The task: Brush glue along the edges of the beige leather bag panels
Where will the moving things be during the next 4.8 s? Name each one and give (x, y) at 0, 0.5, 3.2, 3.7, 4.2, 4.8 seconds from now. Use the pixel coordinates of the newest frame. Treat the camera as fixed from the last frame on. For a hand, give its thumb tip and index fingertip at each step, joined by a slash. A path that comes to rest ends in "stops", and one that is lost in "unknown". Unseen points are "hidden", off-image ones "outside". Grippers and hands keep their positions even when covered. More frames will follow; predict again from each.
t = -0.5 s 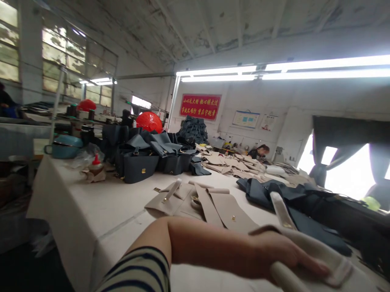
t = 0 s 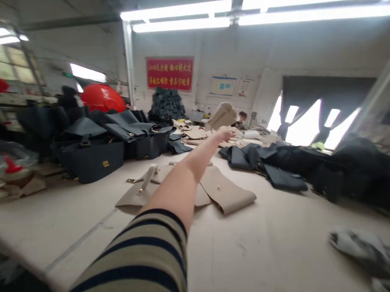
beige leather bag panel with gold clasp: (221, 188) (221, 188) (219, 189) (256, 149) hidden hidden
left hand: (237, 131)/(230, 136) (220, 201)/(217, 191) (215, 202)/(219, 197) (238, 128)/(238, 123) outside outside

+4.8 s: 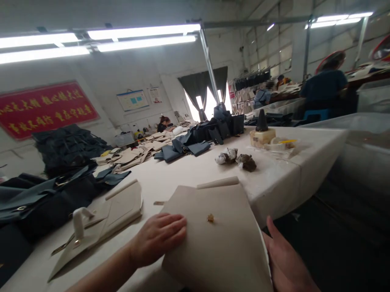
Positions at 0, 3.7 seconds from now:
beige leather bag panel with gold clasp: (213, 235) (220, 194)
right hand: (259, 218)/(232, 223) (251, 201)/(249, 207)

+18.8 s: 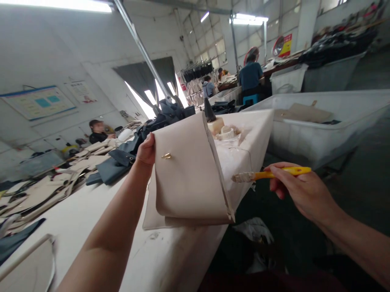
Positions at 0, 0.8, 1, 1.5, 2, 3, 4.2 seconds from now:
beige leather bag panel with gold clasp: (189, 172) (192, 205) (192, 204) (192, 207) (188, 201) (177, 187) (181, 184)
yellow-handled glue brush: (270, 174) (236, 175) (243, 192) (239, 182) (264, 178) (255, 179) (229, 171)
left hand: (154, 131)/(161, 133) (164, 170)/(170, 168) (164, 170)/(168, 169) (166, 170)/(170, 171) unknown
right hand: (270, 167)/(266, 171) (236, 169)/(235, 174) (240, 181)/(241, 189) (234, 174)/(235, 180) (261, 170)/(261, 175) (253, 172)/(253, 175) (229, 167)/(229, 174)

